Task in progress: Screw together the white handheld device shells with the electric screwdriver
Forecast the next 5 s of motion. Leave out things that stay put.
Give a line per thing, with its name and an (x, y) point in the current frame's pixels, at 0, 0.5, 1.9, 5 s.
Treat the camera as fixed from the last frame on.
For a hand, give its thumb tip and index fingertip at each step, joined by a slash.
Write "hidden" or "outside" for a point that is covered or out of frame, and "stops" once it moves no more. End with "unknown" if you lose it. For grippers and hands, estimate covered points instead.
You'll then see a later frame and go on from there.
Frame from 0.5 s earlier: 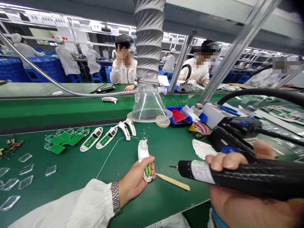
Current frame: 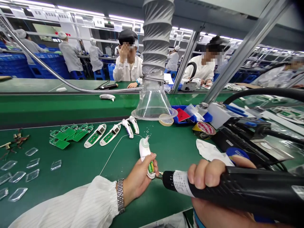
black electric screwdriver: (238, 180) (220, 182) (275, 167) hidden

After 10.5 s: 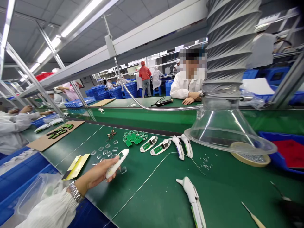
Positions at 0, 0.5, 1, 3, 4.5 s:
white front shell with display window: (117, 163) (166, 200) outside (163, 200) (146, 202)
left hand: (120, 157)/(119, 170) (172, 214)/(170, 210) outside (169, 205)/(172, 189) (111, 175)/(112, 172)

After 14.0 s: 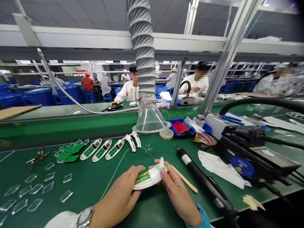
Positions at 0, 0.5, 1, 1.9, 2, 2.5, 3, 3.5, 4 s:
black electric screwdriver: (205, 182) (205, 182) (205, 182) (205, 182) (205, 182) (205, 182) (205, 182) (205, 182) (234, 173)
white handheld thermometer with batteries: (150, 177) (148, 175) (146, 174) (145, 176) (145, 176) (147, 175) (145, 174) (147, 167) (144, 171)
left hand: (140, 187)/(147, 171) (143, 180)/(146, 166) (142, 179)/(145, 166) (132, 181)/(140, 161) (132, 181)/(140, 161) (142, 182)/(144, 166) (147, 183)/(146, 169) (153, 173)/(148, 168) (150, 167)/(153, 165)
right hand: (162, 168)/(154, 161) (155, 175)/(156, 164) (154, 178)/(156, 164) (150, 182)/(152, 170) (151, 181)/(152, 170) (153, 178)/(154, 167) (161, 174)/(162, 161) (217, 177)/(200, 165) (226, 178)/(228, 162)

